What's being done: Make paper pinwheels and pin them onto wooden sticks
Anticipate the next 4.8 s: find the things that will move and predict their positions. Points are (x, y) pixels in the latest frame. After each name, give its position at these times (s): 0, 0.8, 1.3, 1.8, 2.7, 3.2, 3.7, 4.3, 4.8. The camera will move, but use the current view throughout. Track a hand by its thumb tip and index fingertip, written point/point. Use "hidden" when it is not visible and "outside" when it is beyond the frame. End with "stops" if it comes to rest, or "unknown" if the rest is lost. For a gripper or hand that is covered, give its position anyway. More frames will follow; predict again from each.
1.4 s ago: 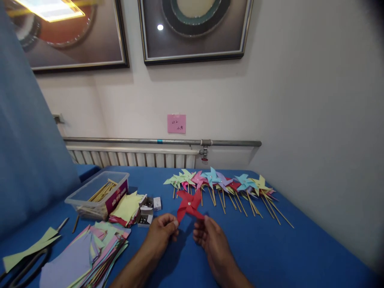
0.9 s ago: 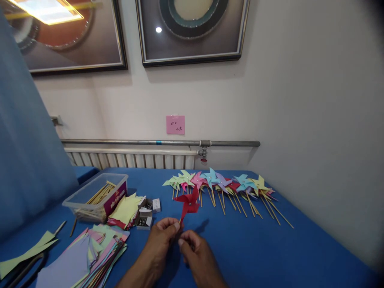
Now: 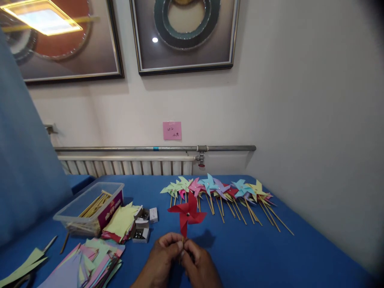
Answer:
red paper pinwheel on a wooden stick: (188, 214) (187, 215) (187, 213) (187, 213) (182, 210) (179, 208) (195, 198) (225, 184) (225, 186)
left hand: (186, 243)/(184, 245) (186, 243)/(184, 245) (186, 243)/(184, 247) (186, 242)/(183, 245) (184, 240)/(182, 242) (184, 237)/(182, 242) (184, 237)/(179, 245) (186, 245)/(181, 252) (187, 250)/(182, 256)
right hand: (177, 248)/(179, 260) (178, 247)/(180, 261) (178, 247)/(179, 261) (178, 247)/(181, 261) (176, 253)/(177, 258) (178, 254)/(177, 259) (194, 236)/(193, 244) (231, 211)/(228, 214) (232, 210)/(230, 212)

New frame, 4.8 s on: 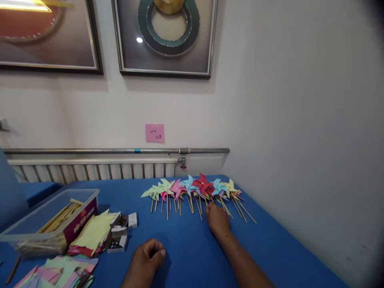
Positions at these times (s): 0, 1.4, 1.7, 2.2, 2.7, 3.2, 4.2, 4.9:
left hand: (167, 250)/(161, 257) (167, 251)/(162, 259) (167, 251)/(162, 258) (168, 251)/(162, 259) (160, 236)/(155, 247) (157, 236)/(171, 253) (152, 249)/(153, 252) (150, 239)/(153, 240)
right hand: (209, 207)/(208, 209) (212, 208)/(210, 210) (212, 208)/(211, 209) (210, 205)/(210, 207) (141, 265)/(151, 263) outside outside outside

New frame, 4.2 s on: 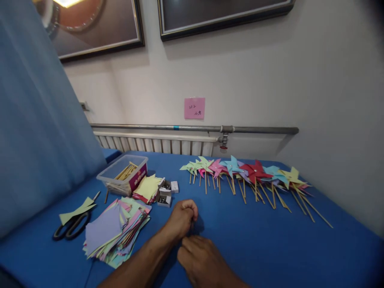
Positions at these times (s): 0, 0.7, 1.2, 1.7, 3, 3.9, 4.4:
pale yellow paper square with diagonal cuts: (148, 187) (148, 187) (148, 187) (148, 187) (151, 185) (135, 173) (173, 190)
left hand: (194, 214)/(195, 217) (191, 206)/(193, 208) (147, 182)/(149, 185) (146, 193)/(150, 192) (146, 184)/(149, 190) (126, 171)/(128, 172) (163, 178)/(162, 182)
right hand: (179, 255)/(180, 262) (173, 260)/(177, 255) (178, 255)/(180, 256) (175, 262)/(178, 257) (177, 260)/(178, 255) (179, 257)/(180, 255) (191, 229)/(187, 231)

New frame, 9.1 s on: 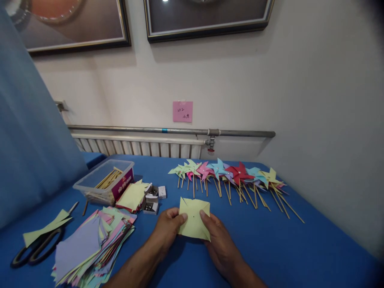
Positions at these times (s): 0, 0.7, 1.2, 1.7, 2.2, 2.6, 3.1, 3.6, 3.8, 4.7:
left hand: (193, 213)/(188, 220) (185, 209)/(180, 214) (185, 210)/(180, 213) (185, 210)/(180, 214) (185, 210)/(181, 214) (186, 210)/(182, 214) (185, 210)/(181, 215) (186, 209)/(180, 215) (185, 209)/(180, 214) (179, 214)/(186, 219)

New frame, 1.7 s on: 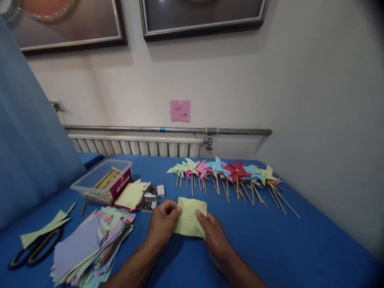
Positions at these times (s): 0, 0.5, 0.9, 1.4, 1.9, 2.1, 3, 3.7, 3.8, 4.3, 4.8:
left hand: (183, 207)/(178, 212) (184, 208)/(180, 211) (184, 208)/(180, 212) (184, 207)/(179, 212) (184, 206)/(179, 212) (183, 206)/(179, 212) (178, 212)/(185, 217) (186, 211)/(181, 215) (185, 210)/(179, 214) (178, 210)/(182, 213) (176, 208)/(183, 212)

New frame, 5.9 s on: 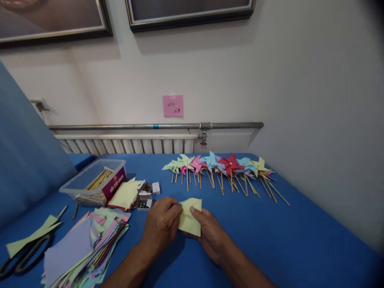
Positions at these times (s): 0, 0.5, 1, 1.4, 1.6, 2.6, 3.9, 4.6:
left hand: (176, 209)/(183, 213) (176, 208)/(179, 214) (177, 207)/(179, 214) (179, 212)/(182, 216) (177, 206)/(180, 212) (186, 206)/(176, 215) (182, 206)/(176, 214) (180, 209)/(176, 216)
right hand: (187, 204)/(184, 207) (186, 205)/(185, 211) (185, 207)/(183, 211) (185, 209)/(183, 209) (186, 207)/(184, 206) (181, 214)/(179, 208) (183, 211)/(182, 208) (187, 205)/(183, 208)

